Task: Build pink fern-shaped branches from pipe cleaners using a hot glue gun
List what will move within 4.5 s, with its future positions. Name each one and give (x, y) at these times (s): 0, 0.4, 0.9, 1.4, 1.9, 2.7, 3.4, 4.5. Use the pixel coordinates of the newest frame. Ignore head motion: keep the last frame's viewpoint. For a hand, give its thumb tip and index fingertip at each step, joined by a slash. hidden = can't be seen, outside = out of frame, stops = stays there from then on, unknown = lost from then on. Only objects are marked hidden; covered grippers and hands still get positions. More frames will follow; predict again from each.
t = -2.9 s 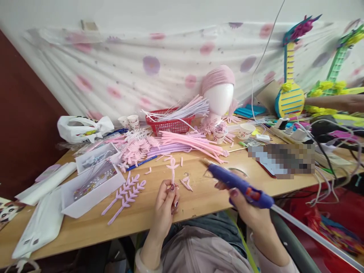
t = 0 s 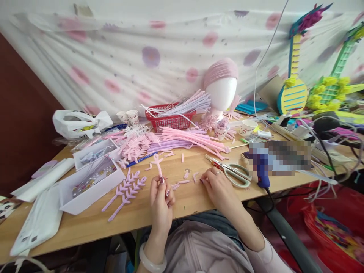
pink pipe cleaner fern branch: (159, 166) (163, 164) (165, 167) (166, 167) (162, 166) (163, 167) (167, 166) (172, 168)
short pink pipe cleaner piece: (195, 177) (198, 174) (179, 182) (178, 183) (176, 183) (178, 185) (177, 173) (171, 170)
left hand: (167, 177)/(166, 182) (169, 177)/(167, 183) (176, 179)/(173, 185) (175, 179)/(172, 189) (172, 179)/(169, 187) (174, 179)/(172, 185) (170, 177)/(171, 186) (172, 180)/(174, 187)
right hand: (205, 179)/(202, 182) (205, 176)/(202, 179) (187, 188)/(183, 190) (187, 183)/(186, 186) (186, 181)/(186, 180) (187, 180)/(187, 184) (187, 167)/(187, 170) (183, 163)/(183, 165)

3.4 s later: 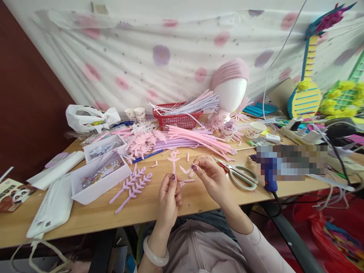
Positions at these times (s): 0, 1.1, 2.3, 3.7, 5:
pink pipe cleaner fern branch: (174, 164) (179, 166) (184, 168) stops
left hand: (177, 175)/(177, 184) (179, 178)/(180, 185) (182, 180)/(183, 188) stops

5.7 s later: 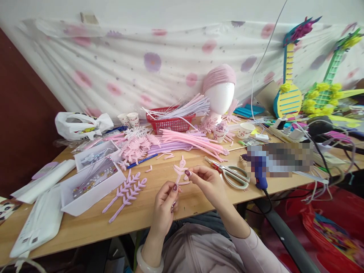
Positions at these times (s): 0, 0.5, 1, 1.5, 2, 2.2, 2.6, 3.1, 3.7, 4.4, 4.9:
blue hot glue gun: (259, 168) (259, 168) (259, 168) (259, 168) (259, 168) (259, 168) (257, 161) (218, 190) (204, 187) (205, 187) (246, 168)
pink pipe cleaner fern branch: (180, 171) (180, 172) (179, 172) (180, 172) (170, 168) (167, 167) (169, 165) (172, 166) (175, 167) (175, 167) (167, 165)
left hand: (177, 185)/(178, 193) (175, 185)/(177, 193) (176, 185)/(177, 193) (176, 185)/(177, 194) (171, 182)/(173, 188) (172, 182)/(172, 188) (174, 183)/(174, 187) (175, 185)/(174, 190) (174, 184)/(175, 189) (174, 185)/(175, 190) (171, 182)/(172, 189)
right hand: (186, 173)/(186, 175) (189, 170)/(189, 170) (187, 174)/(187, 175) (187, 172)/(187, 174) (231, 183)/(250, 202) (258, 187)/(272, 196) (246, 161)/(249, 167) (204, 192)/(207, 197) (193, 189)/(200, 195) (193, 190)/(207, 199) (236, 166)/(237, 175)

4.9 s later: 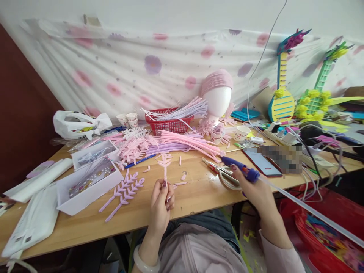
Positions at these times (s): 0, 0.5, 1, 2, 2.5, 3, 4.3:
blue hot glue gun: (241, 168) (255, 169) stops
pink pipe cleaner fern branch: (165, 165) (156, 166) (157, 165) (165, 166) stops
short pink pipe cleaner piece: (184, 177) (184, 177) (184, 177) (177, 185) (178, 183) (179, 183) (178, 187)
left hand: (169, 181)/(170, 188) (165, 179)/(164, 186) (165, 180)/(164, 187) (176, 182)/(175, 183) (175, 181)/(173, 185) (174, 182)/(172, 186) (173, 183)/(171, 188)

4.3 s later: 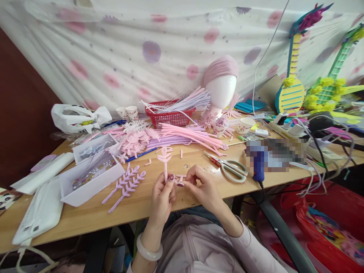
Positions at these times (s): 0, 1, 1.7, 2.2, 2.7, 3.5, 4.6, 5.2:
short pink pipe cleaner piece: (179, 180) (180, 182) (177, 180) (179, 178) (181, 181) (182, 179) (182, 177) (188, 173)
short pink pipe cleaner piece: (179, 184) hidden hidden hidden hidden hidden (181, 179) (183, 176)
left hand: (174, 176)/(172, 181) (178, 180)/(177, 184) (175, 179)/(172, 188) (175, 177)/(177, 179) (180, 179)/(180, 182) (180, 178)/(180, 182) (175, 176)/(172, 181) (175, 174)/(175, 177)
right hand: (181, 181)/(185, 182) (181, 183)/(186, 196) (180, 181)/(184, 195) (184, 180)/(186, 194) (183, 181)/(184, 192) (184, 181)/(184, 192) (191, 173)/(190, 179) (191, 172)/(191, 174)

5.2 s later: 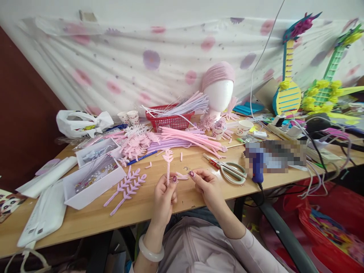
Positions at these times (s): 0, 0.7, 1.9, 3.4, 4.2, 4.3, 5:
pink pipe cleaner fern branch: (168, 160) (157, 163) (171, 163) (179, 167) stops
short pink pipe cleaner piece: (187, 175) (176, 176) (171, 165) (179, 169) stops
left hand: (175, 176)/(175, 179) (166, 174)/(169, 178) (171, 175)/(175, 181) (176, 179)/(178, 185) stops
right hand: (190, 174)/(191, 176) (184, 171)/(184, 173) (179, 162)/(180, 164) (186, 163)/(185, 167) (184, 164)/(183, 168) stops

